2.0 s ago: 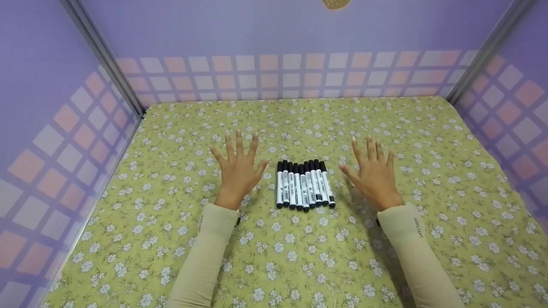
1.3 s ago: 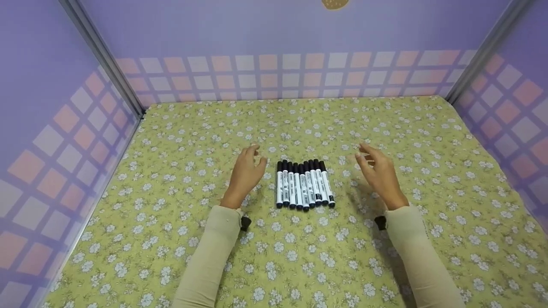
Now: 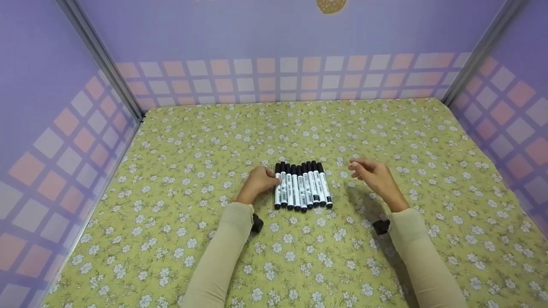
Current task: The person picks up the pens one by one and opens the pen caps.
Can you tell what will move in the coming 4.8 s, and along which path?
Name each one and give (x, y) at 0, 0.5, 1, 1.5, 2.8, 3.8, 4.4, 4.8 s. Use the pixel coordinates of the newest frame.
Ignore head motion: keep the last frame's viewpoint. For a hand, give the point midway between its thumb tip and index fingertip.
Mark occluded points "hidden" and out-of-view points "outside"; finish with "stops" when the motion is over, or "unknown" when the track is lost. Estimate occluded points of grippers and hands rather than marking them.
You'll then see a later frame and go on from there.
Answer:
white marker pen: (277, 190) (276, 190) (274, 191) (274, 190) (279, 170) (290, 170) (296, 174) (298, 176)
black pen cap: (277, 168) (277, 168) (277, 168) (278, 167) (291, 164) (310, 168) (316, 173) (313, 174)
left hand: (272, 178) (270, 178) (270, 179) (269, 178) (280, 165) (298, 167) (304, 170) (305, 172)
right hand: (348, 158) (347, 157) (345, 157) (344, 157) (334, 161) (313, 166) (307, 172) (307, 174)

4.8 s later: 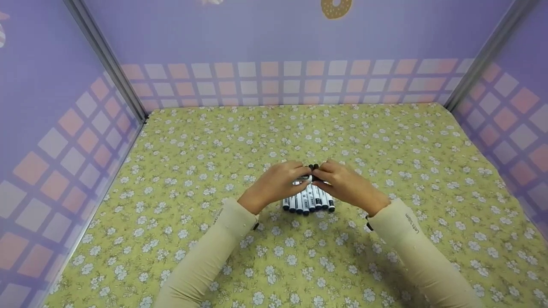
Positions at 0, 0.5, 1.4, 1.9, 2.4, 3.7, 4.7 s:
white marker pen: (301, 179) (302, 181) (303, 180) (303, 181) (302, 182) (288, 173) (240, 157)
left hand: (308, 175) (309, 178) (309, 178) (309, 179) (307, 180) (292, 171) (243, 153)

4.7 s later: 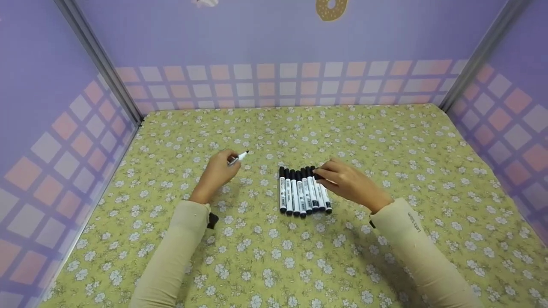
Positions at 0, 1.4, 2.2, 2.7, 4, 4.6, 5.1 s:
white marker pen: (236, 160) (177, 174) (174, 179) (176, 177) (167, 193) stops
black pen cap: (318, 176) (315, 178) (315, 180) (317, 181) (332, 174) (369, 158) (391, 160)
left hand: (239, 156) (178, 171) (174, 183) (172, 180) (238, 170) (247, 175) (255, 175)
right hand: (312, 176) (310, 177) (310, 179) (311, 179) (324, 173) (362, 157) (384, 157)

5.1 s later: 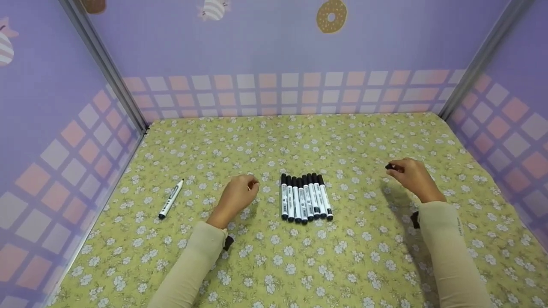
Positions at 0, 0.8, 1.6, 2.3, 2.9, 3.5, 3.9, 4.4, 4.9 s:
black pen cap: (391, 167) (403, 174) (404, 180) (403, 180) hidden hidden hidden hidden hidden
left hand: (257, 182) (262, 185) (265, 187) (268, 188) (271, 188) (274, 186) (279, 182) (281, 186) (280, 187)
right hand: (385, 165) (396, 174) (397, 182) (397, 180) (399, 174) (387, 169) (379, 168) (371, 168) (365, 169)

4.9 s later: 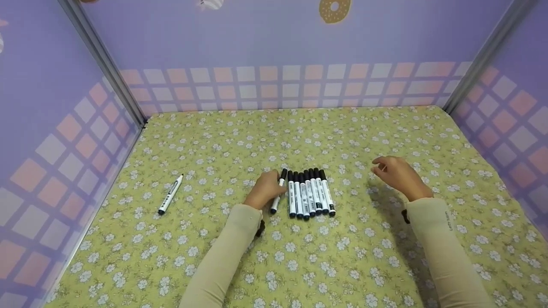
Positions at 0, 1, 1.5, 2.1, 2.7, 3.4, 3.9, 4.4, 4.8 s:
white marker pen: (277, 196) (274, 194) (272, 192) (273, 173) (287, 165) (303, 169) (308, 171) stops
black pen cap: (283, 174) (283, 172) (282, 171) (287, 164) (303, 160) (320, 167) (322, 170) stops
left hand: (282, 182) (278, 181) (276, 177) (278, 167) (291, 161) (307, 166) (312, 167) stops
right hand: (369, 164) (365, 164) (362, 163) (358, 162) (345, 160) (321, 166) (313, 171) stops

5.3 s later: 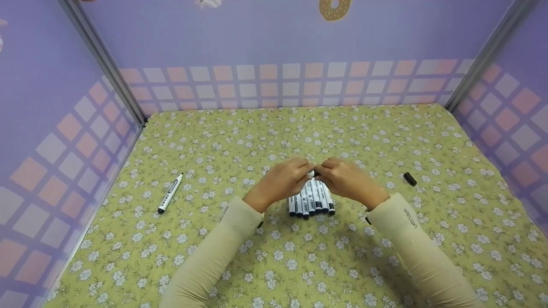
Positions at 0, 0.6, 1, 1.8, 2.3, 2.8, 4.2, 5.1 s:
white marker pen: (308, 174) (308, 175) (304, 175) (271, 171) (243, 166) (214, 165) (186, 174) (185, 179)
left hand: (310, 169) (309, 172) (307, 172) (273, 168) (244, 163) (216, 165) (187, 177) (183, 181)

